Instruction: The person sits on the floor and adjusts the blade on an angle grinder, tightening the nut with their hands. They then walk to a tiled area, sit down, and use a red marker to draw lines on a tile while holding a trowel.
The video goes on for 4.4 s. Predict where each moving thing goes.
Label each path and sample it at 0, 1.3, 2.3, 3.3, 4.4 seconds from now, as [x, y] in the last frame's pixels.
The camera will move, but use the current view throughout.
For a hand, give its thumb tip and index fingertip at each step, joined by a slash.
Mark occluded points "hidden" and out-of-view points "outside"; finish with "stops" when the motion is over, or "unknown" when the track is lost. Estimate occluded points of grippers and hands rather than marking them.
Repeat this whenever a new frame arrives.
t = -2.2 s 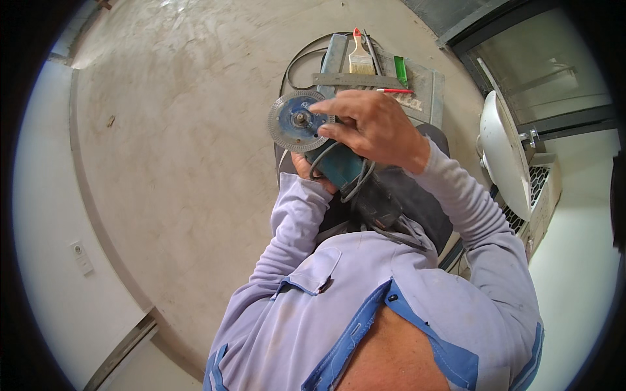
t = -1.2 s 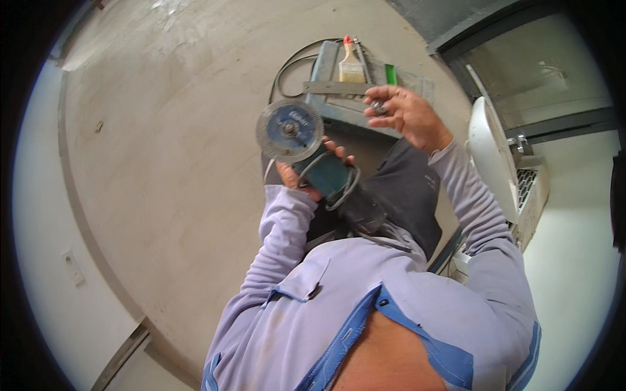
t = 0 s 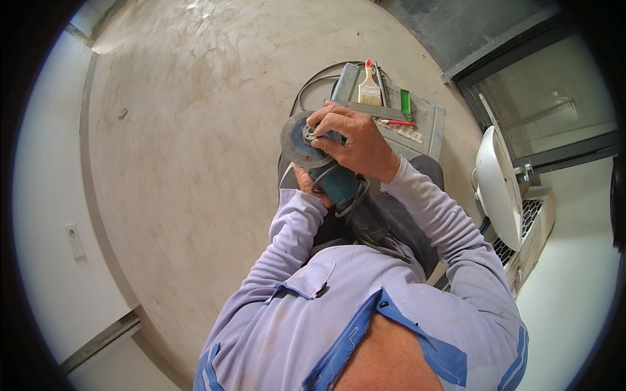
left hand: [299, 143]/[327, 132] [300, 143]/[336, 136] [295, 142]/[332, 133] [295, 145]/[327, 136] [294, 148]/[338, 142]
right hand: [318, 143]/[320, 135] [315, 146]/[305, 129] [313, 146]/[312, 128] [316, 145]/[313, 126] [309, 133]/[319, 127]

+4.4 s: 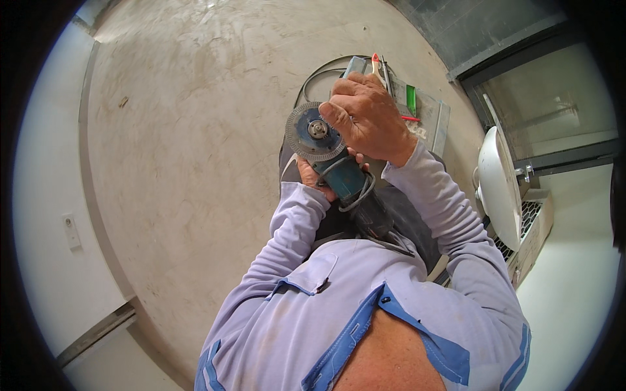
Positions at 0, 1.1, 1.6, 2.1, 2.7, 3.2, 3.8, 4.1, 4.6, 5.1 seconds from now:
teal angle grinder: [344, 178] [352, 182] [347, 188] [354, 215] [369, 220] [378, 225] [390, 237] [391, 235] [398, 255] [407, 272]
blue and silver cutting disc: [316, 131] [336, 129] [373, 134] [365, 172] [387, 187] [418, 202] [424, 223] [431, 223] [435, 242] [451, 261]
metal lock nut: [317, 129] [345, 128] [383, 130] [374, 167] [399, 184] hidden hidden hidden hidden hidden
left hand: [300, 137]/[346, 132] [307, 133]/[344, 127] [317, 143]/[354, 135] [339, 221]/[352, 171] [363, 228]/[360, 179] [375, 243]/[370, 186] [389, 261]/[395, 190] [392, 258]/[387, 200] [396, 282]/[405, 215] [402, 300]/[418, 228]
right hand: [321, 120]/[329, 115] [347, 130]/[354, 120] [384, 143]/[379, 125] [378, 177]/[363, 159] [402, 187]/[388, 179] [462, 232]/[416, 181] [456, 240]/[437, 206] [457, 243]/[444, 202] [472, 272]/[452, 231] [474, 287]/[463, 245]

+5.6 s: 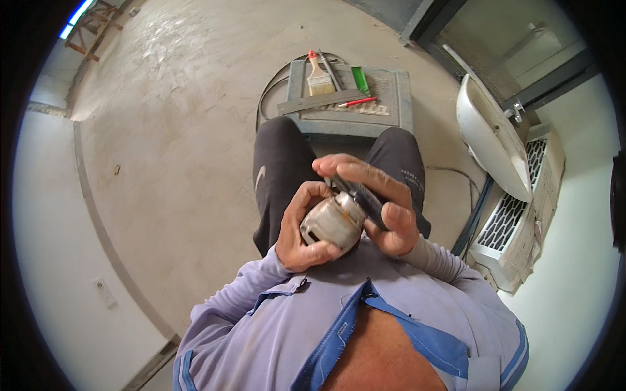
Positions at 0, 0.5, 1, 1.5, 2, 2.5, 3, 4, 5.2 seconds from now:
teal angle grinder: [333, 226] [319, 240] [336, 263] [361, 269] [342, 255] [325, 253] [316, 252] [318, 260] [299, 182]
blue and silver cutting disc: [358, 196] [345, 218] [370, 246] [393, 241] [376, 228] [348, 223] [346, 233] [339, 259] [277, 120]
left hand: [336, 249]/[330, 195] [315, 266]/[324, 209] [326, 296]/[344, 221] [364, 290]/[369, 225] [349, 279]/[346, 218] [328, 272]/[322, 218] [309, 278]/[318, 206] [304, 268]/[294, 199] [228, 157]/[291, 133]
right hand: [392, 210]/[341, 169] [388, 246]/[315, 187] [396, 273]/[344, 220] [418, 261]/[361, 212] [408, 251]/[356, 203] [390, 264]/[329, 190] [403, 260]/[310, 212] [379, 295]/[341, 244] [319, 215]/[315, 164]

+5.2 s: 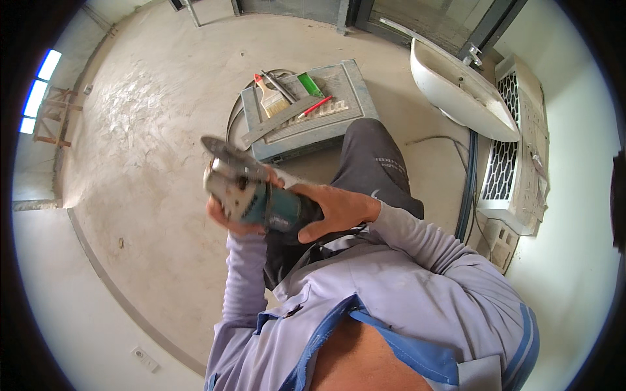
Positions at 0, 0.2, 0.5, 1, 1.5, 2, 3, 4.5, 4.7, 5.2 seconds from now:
teal angle grinder: [274, 207] [288, 177] [334, 100] [354, 94] [350, 98] [350, 93] [350, 93] hidden hidden hidden
blue and silver cutting disc: [234, 157] [259, 126] [328, 61] [348, 67] [340, 70] [339, 68] [339, 68] hidden hidden hidden
red marker with white end: [315, 107] [315, 107] [315, 107] [315, 107] [322, 109] [301, 104] hidden [64, 128] [76, 114] [62, 123]
left hand: [202, 207]/[249, 166] [232, 146]/[275, 133] [242, 115]/[254, 119] [286, 127]/[285, 116] [313, 115]/[312, 111] [291, 120]/[287, 119] [209, 390]/[216, 389] [87, 243]/[91, 245] [67, 232]/[70, 233] [60, 201]/[62, 202]
right hand: [299, 233]/[285, 184] [303, 210]/[297, 178] [339, 125]/[347, 111] [356, 111]/[372, 102] [345, 114]/[368, 93] [336, 109]/[327, 85] [478, 116]/[477, 126] [66, 131]/[68, 131] [76, 117]/[80, 117] [78, 117]/[82, 112]

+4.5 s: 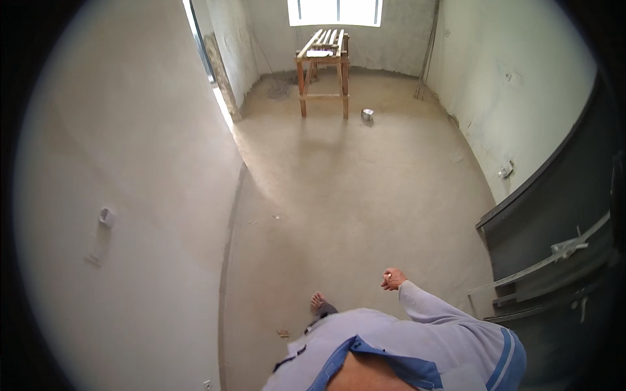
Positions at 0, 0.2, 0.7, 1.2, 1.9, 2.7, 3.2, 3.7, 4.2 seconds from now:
red marker with white end: [387, 277] [399, 273] [367, 189] [340, 131] [285, 92] [214, 92] [198, 104] [187, 111] [174, 129]
left hand: [289, 349]/[287, 347] [267, 292]/[267, 293] [280, 235]/[279, 236] [271, 189]/[270, 188] [260, 115]/[259, 114] [231, 106]/[231, 110] [214, 103]/[214, 106] [205, 122]/[204, 125] [134, 128]/[122, 132]
right hand: [383, 276]/[382, 277] [394, 271]/[394, 273] [373, 202]/[377, 201] [336, 129]/[337, 131] [281, 92]/[283, 95] [212, 93]/[215, 93] [198, 103]/[201, 103] [186, 111]/[189, 111] [173, 125]/[176, 128]

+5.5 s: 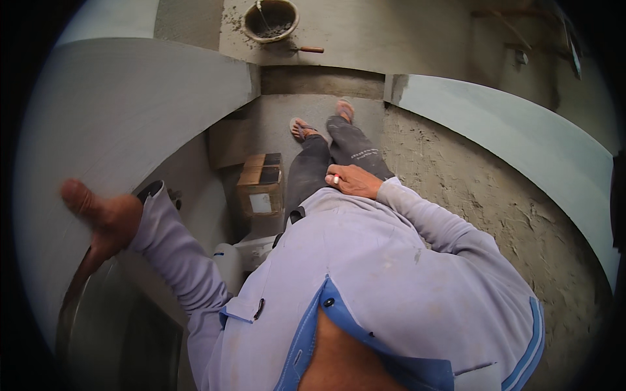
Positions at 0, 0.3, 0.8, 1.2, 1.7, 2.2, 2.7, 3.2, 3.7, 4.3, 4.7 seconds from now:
red marker with white end: [335, 180] [345, 176] [371, 192] [367, 197] [361, 147] [355, 100] [333, 101] [351, 99] [369, 102] [312, 91] [291, 94]
left hand: [70, 184]/[43, 275] [68, 175]/[35, 272] [329, 219]/[327, 203] [327, 229]/[323, 224] [327, 241]/[324, 237] [345, 171]/[343, 167] [335, 151]/[336, 145] [334, 135]/[335, 132] [326, 140]/[331, 133] [312, 94]/[310, 92] [298, 98]/[297, 96]
right hand: [330, 177]/[335, 180] [342, 190]/[340, 183] [364, 192]/[361, 192] [358, 194]/[356, 197] [356, 153]/[356, 149] [355, 103]/[353, 100] [332, 107]/[334, 104] [354, 108]/[350, 103] [366, 108]/[365, 104] [315, 101]/[311, 91] [315, 85]/[296, 74]

